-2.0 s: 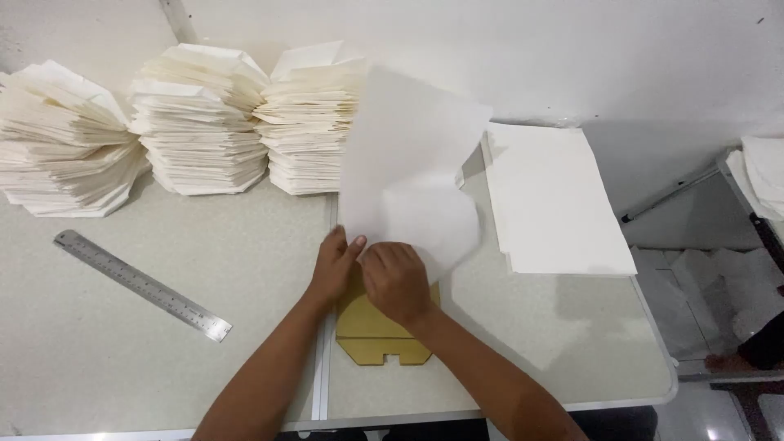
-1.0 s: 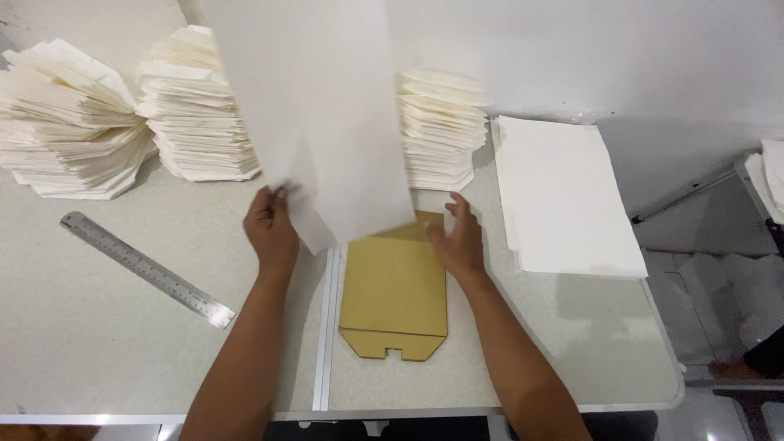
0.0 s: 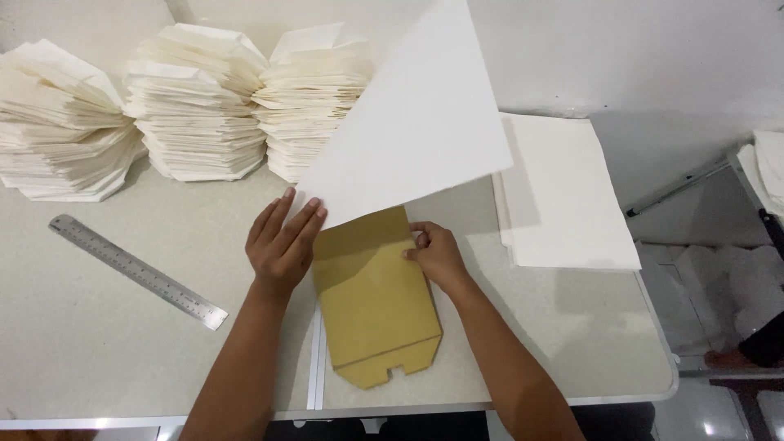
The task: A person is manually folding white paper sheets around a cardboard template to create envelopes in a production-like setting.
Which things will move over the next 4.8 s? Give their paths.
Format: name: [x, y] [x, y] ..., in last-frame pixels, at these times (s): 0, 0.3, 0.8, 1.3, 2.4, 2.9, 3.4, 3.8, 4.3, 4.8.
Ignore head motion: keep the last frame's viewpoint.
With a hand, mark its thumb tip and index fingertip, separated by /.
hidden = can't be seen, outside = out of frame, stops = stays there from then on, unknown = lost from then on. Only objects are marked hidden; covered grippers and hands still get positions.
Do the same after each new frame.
white paper sheet: [410, 135] [381, 160] [417, 183] [414, 261] [407, 281] stops
yellow-brown cardboard template: [374, 294] [390, 289] [605, 179] [528, 195] [410, 252] [402, 255] [401, 249] [399, 242] [398, 244] [397, 249]
left hand: [318, 219]/[329, 208] [311, 214]/[323, 203] [349, 256]/[366, 250] [386, 310]/[386, 322] [395, 282]/[378, 229] [379, 331]/[380, 232] [374, 323]/[380, 230] [373, 321]/[376, 228] [376, 303]/[371, 230] [373, 324]/[373, 239]
right hand: [405, 256]/[409, 232] [435, 236]/[451, 218] [664, 195]/[712, 179] [633, 188]/[639, 171] [442, 211]/[453, 198] [446, 223]/[445, 207] [447, 238]/[447, 207] [443, 241]/[440, 204] [447, 248]/[443, 204] [445, 250]/[437, 216]

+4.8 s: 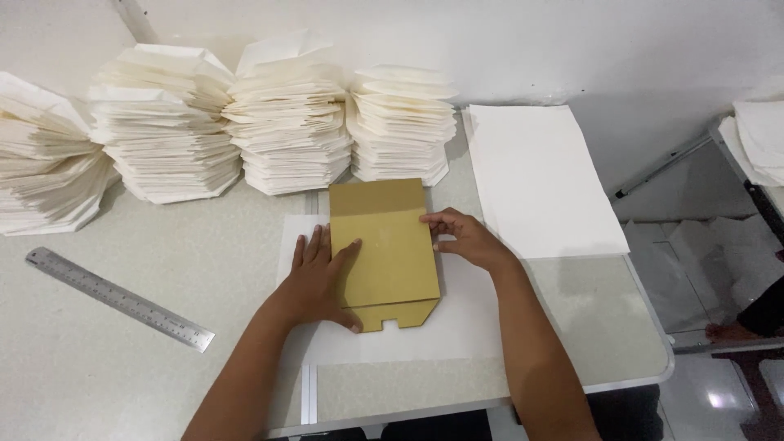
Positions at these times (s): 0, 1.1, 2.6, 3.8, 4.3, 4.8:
left hand: [363, 332]/[358, 246] [355, 339]/[343, 244] [361, 322]/[344, 246] [358, 302]/[344, 230] [359, 301]/[327, 220] [354, 306]/[331, 229]
right hand: [432, 250]/[421, 216] [430, 226]/[421, 221] [428, 243]/[431, 221] [434, 233]/[430, 217] [433, 234]/[437, 204] [430, 239]/[431, 225]

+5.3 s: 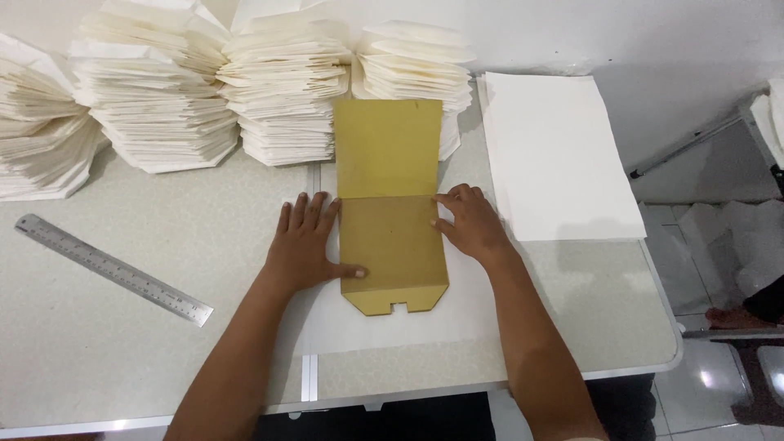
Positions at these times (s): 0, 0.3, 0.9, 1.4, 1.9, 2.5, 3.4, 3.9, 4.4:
left hand: [364, 275]/[338, 201] [367, 273]/[338, 200] [368, 270]/[339, 199] [370, 268]/[339, 200] [376, 257]/[336, 199] [363, 255]/[340, 200] [366, 250]/[332, 192] [365, 247]/[339, 196] [358, 240]/[319, 190]
right hand: [438, 221]/[435, 203] [437, 215]/[434, 194] [429, 213]/[431, 198] [426, 221]/[430, 199] [424, 223]/[435, 192] [430, 218]/[435, 194] [431, 218]/[435, 194] [421, 223]/[428, 194] [421, 224]/[427, 194]

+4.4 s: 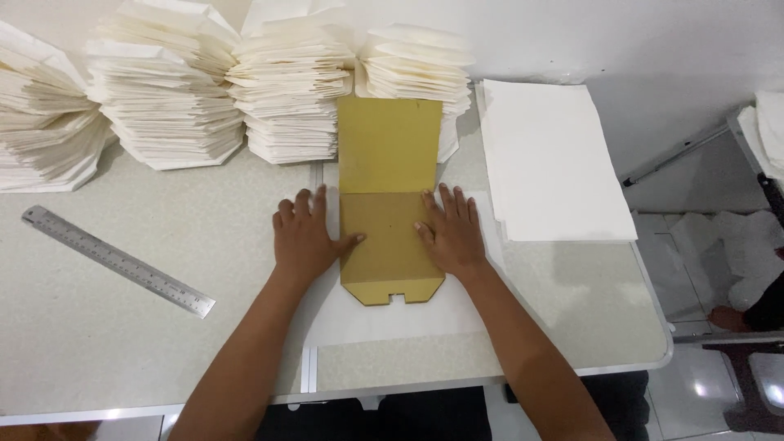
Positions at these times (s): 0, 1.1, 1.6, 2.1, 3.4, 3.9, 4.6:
left hand: [358, 237]/[320, 188] [358, 237]/[314, 188] [315, 221]/[284, 205] [335, 224]/[329, 204] [353, 229]/[343, 202] stops

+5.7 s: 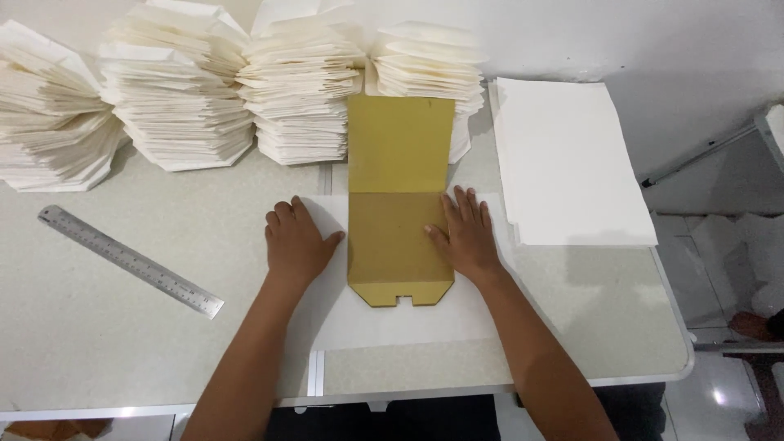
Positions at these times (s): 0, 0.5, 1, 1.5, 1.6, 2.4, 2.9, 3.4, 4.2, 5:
left hand: [340, 234]/[294, 202] [330, 242]/[297, 205] [320, 238]/[298, 199] [319, 234]/[301, 195] [318, 234]/[302, 195] [388, 241]/[390, 198] [410, 247]/[409, 209] [398, 238]/[403, 224] [394, 242]/[385, 212] [392, 322]/[386, 266]
right hand: [428, 225]/[444, 195] [434, 226]/[444, 210] [396, 303]/[428, 232] [406, 303]/[428, 232] [407, 303]/[427, 231] [404, 303]/[426, 231] [407, 299]/[428, 231] [418, 262]/[423, 229] [408, 257]/[425, 232] [410, 256]/[425, 231]

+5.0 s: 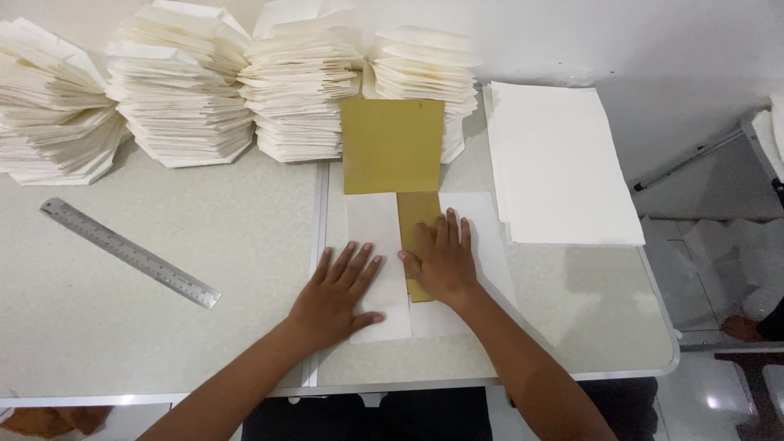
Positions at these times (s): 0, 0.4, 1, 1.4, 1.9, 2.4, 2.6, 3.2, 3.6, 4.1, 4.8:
left hand: [386, 314]/[380, 261] [361, 341]/[352, 241] [391, 236]/[381, 206] [390, 236]/[382, 206] [390, 236]/[381, 206] [390, 236]/[382, 206] [390, 236]/[381, 206] [390, 236]/[381, 206] [393, 236]/[383, 206] [389, 238]/[381, 207] [403, 242]/[394, 205]
right hand: [404, 252]/[419, 228] [405, 250]/[421, 228] [410, 245]/[433, 217] [446, 236]/[493, 206] [452, 238]/[493, 208] [462, 248]/[487, 223] [479, 236]/[512, 207] [495, 216]/[504, 184] [404, 224]/[398, 197] [393, 232]/[382, 221] [404, 232]/[390, 221]

